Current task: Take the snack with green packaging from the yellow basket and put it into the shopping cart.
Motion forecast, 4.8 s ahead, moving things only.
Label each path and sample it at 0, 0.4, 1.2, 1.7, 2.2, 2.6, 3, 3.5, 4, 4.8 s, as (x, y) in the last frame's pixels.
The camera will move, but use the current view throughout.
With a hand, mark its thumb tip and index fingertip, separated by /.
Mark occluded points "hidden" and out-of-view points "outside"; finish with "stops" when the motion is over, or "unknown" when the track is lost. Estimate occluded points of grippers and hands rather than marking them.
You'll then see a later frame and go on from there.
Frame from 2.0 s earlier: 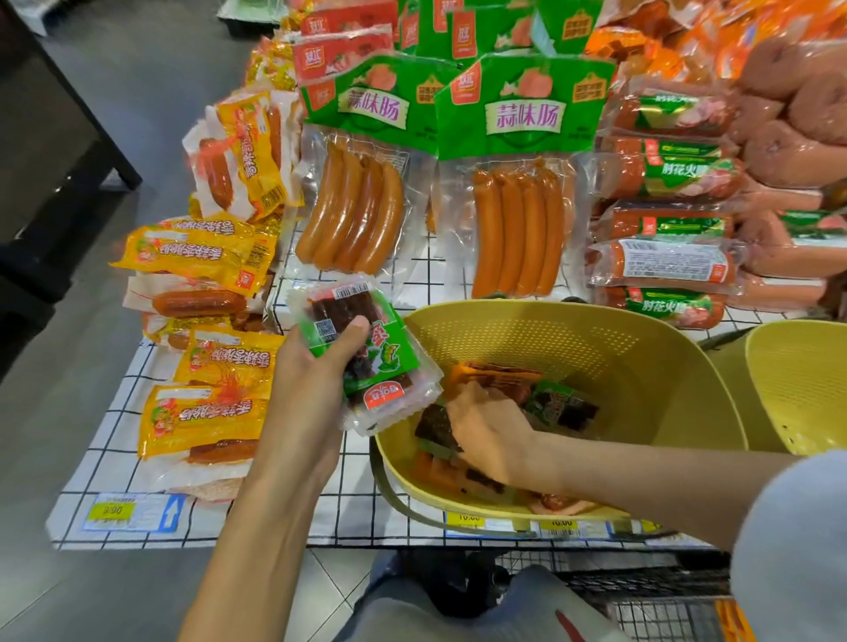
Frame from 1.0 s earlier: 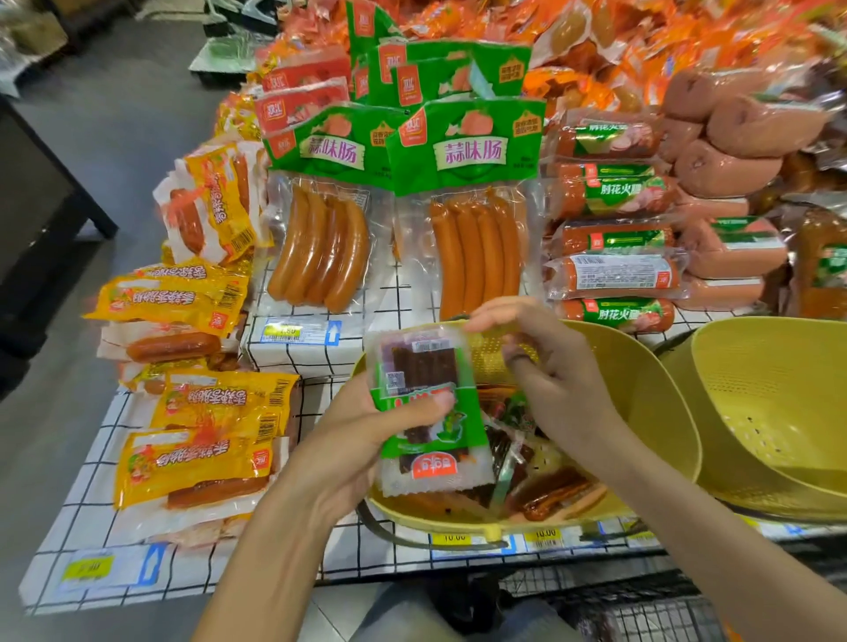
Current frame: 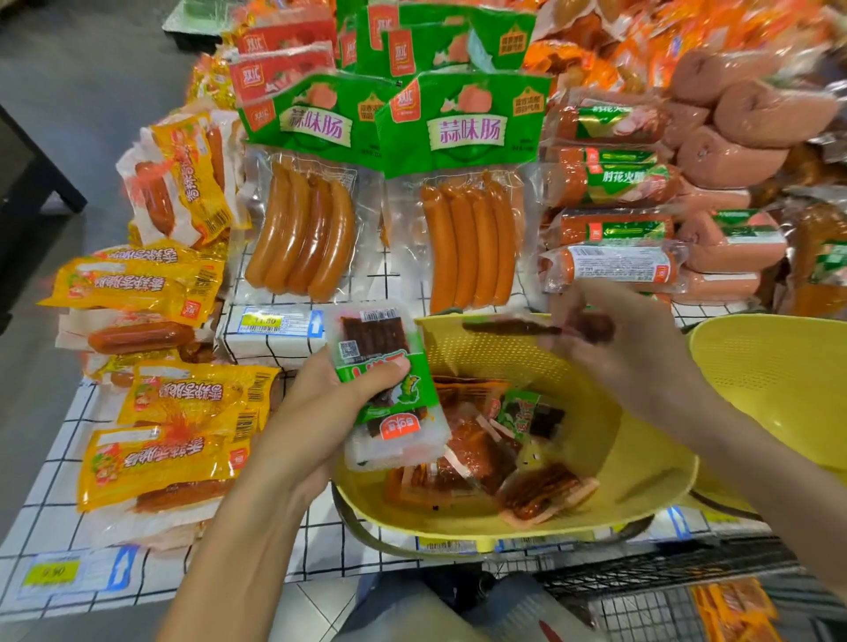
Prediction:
green snack packets: (386, 384) (411, 390) (471, 387) (476, 413) (470, 403) (486, 405) (503, 409) (517, 426) (528, 428) (579, 579)
left hand: (409, 363)/(408, 347) (424, 353)/(420, 339) (443, 320)/(459, 330) (485, 360)/(484, 340) (503, 403)/(487, 355) (457, 382)/(469, 349) (462, 374)/(472, 333) (481, 397)/(500, 375) (494, 400)/(496, 381) (614, 535)/(625, 520)
right hand: (537, 343)/(556, 334) (520, 382)/(511, 368) (494, 383)/(497, 403) (456, 539)/(497, 309) (498, 452)/(517, 305) (474, 413)/(444, 372) (498, 419)/(458, 373) (519, 430)/(476, 392) (546, 441)/(505, 392) outside

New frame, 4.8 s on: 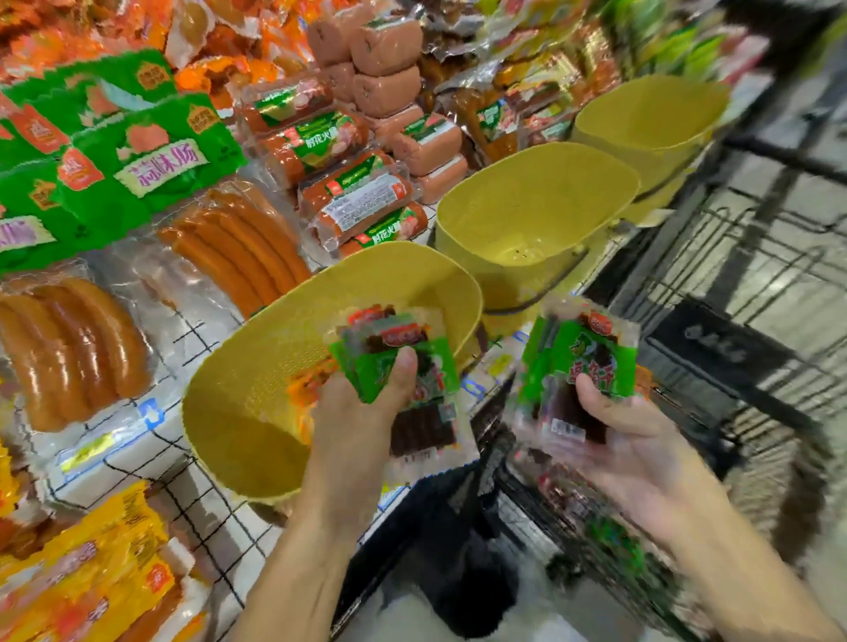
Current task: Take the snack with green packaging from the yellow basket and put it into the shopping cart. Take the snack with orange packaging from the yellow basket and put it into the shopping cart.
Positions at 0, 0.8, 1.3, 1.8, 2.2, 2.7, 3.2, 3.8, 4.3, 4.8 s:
green snack packets: (410, 390) (659, 449) (636, 559) (641, 551) (629, 558) (628, 556) (640, 536) (654, 542) hidden hidden
left hand: (415, 351)/(428, 342) (669, 424)/(670, 427) (627, 535)/(609, 528) (620, 534)/(607, 515) (618, 546)/(623, 503) (617, 545)/(623, 508) (633, 511)/(636, 485) (509, 501)/(512, 484) (286, 612)/(289, 574) (247, 420)/(206, 382)
right hand: (568, 385)/(531, 375) (737, 525)/(730, 517) unknown

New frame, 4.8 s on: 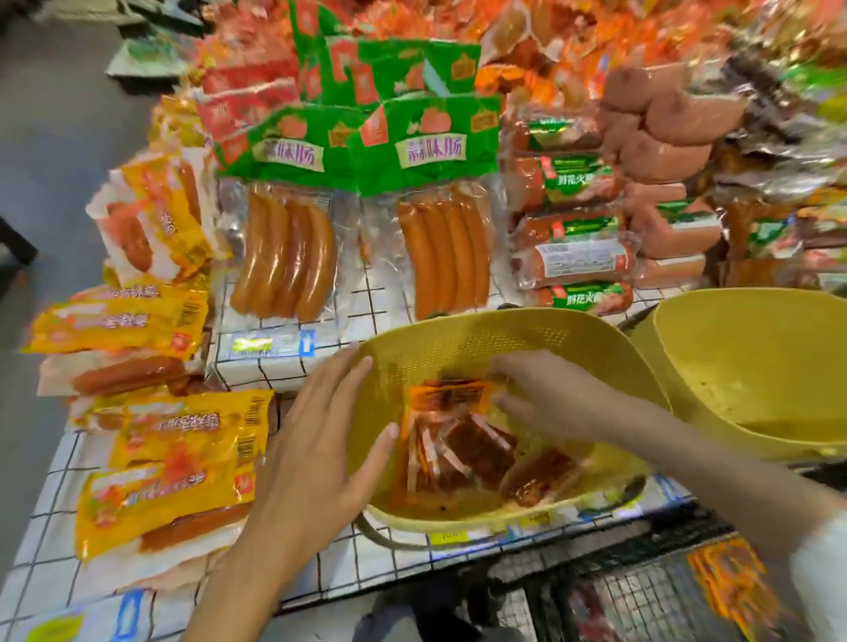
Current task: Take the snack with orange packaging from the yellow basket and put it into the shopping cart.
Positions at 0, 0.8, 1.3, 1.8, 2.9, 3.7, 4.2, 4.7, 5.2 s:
orange snack packets: (446, 417) (461, 373) (406, 387) (381, 388) (327, 387) (347, 395) (394, 401) (399, 409) (323, 393)
left hand: (394, 424)/(374, 361) (410, 374)/(371, 324) (383, 385)/(396, 374) (326, 383)/(354, 356) (340, 378)/(337, 360) (361, 381)/(361, 364) (384, 378)/(401, 357) (341, 338)/(406, 355) (337, 392)/(337, 365)
right hand: (489, 392)/(489, 374) (483, 393)/(472, 395) (481, 384)/(464, 380) (461, 381)/(443, 381) (426, 430)/(421, 435) (489, 350)/(484, 368) (426, 378)/(421, 376) (424, 403)/(402, 382) (429, 449)/(452, 435)

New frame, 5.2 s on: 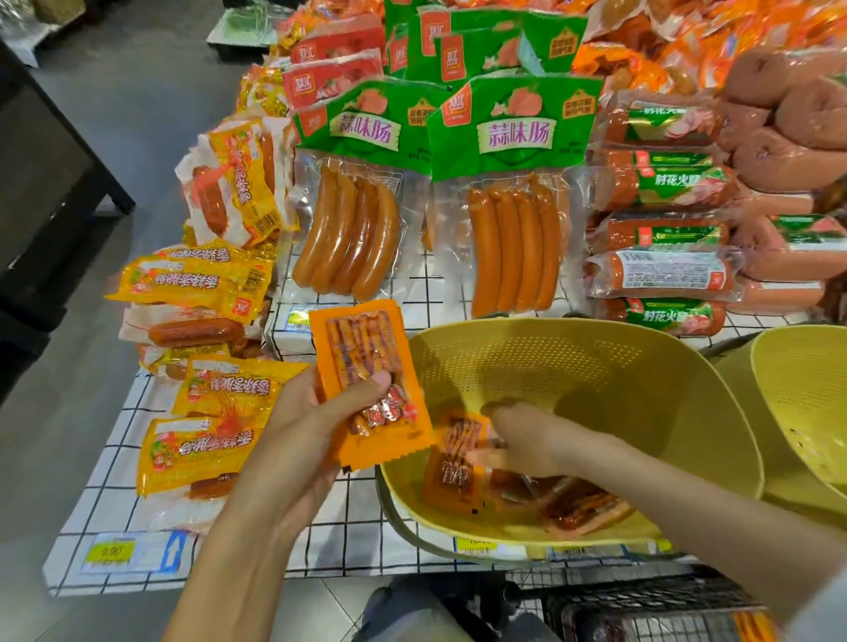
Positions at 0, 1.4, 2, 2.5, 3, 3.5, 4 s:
orange snack packets: (372, 383) (416, 393) (405, 382) (402, 376) (408, 374) (445, 394) (430, 422)
left hand: (387, 385)/(389, 355) (428, 385)/(443, 360) (426, 381)/(433, 348) (421, 374)/(426, 338) (430, 368)/(433, 339) (440, 355)/(472, 351) (434, 396)/(453, 379)
right hand: (468, 451)/(494, 440) (571, 345)/(555, 315) (627, 356)/(613, 350) (588, 493)/(570, 482) (572, 413)/(545, 409) (446, 395)/(468, 347) (417, 440)/(428, 374)

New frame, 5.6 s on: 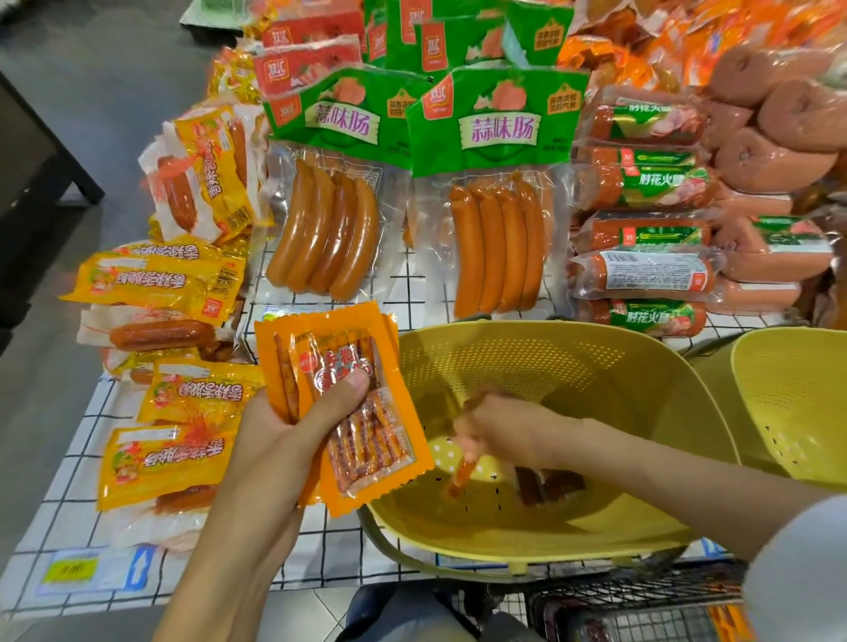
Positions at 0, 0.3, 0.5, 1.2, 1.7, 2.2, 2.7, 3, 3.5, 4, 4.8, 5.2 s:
orange snack packets: hidden (358, 402) (399, 422) (418, 423) (369, 415) (385, 408) (416, 412) (423, 420) (454, 427) (463, 427) (487, 435) (544, 454)
right hand: (472, 443)/(470, 452) (525, 387)/(501, 374) (517, 346)/(518, 328) (574, 372)/(561, 362) (521, 456)/(501, 444) (561, 386)/(517, 373) (457, 413)/(456, 341) (432, 431)/(420, 375) (457, 458)/(434, 395) (490, 470)/(477, 389) (517, 493)/(472, 390) (601, 490)/(572, 418)

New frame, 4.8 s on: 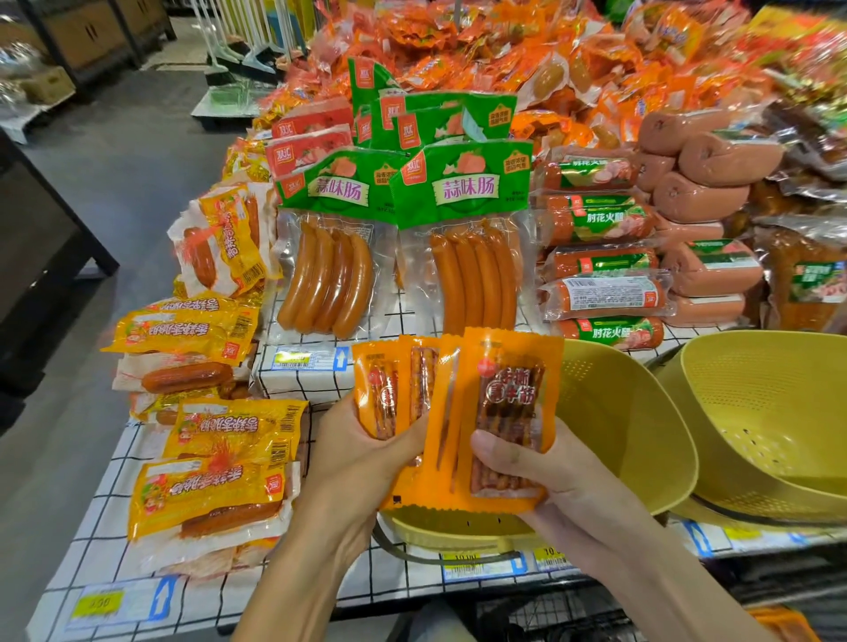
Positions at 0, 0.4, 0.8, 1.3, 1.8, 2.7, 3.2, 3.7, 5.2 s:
orange snack packets: (461, 418) (510, 434) (625, 609) outside outside outside outside outside outside
left hand: (446, 417)/(440, 391) (448, 418)/(455, 397) (583, 546)/(594, 524) outside outside outside/(797, 634) (805, 633)/(785, 617) (801, 628)/(790, 614) (801, 638)/(785, 596)
right hand: (481, 452)/(450, 389) (551, 452)/(533, 406) outside/(650, 608) outside outside outside outside outside outside

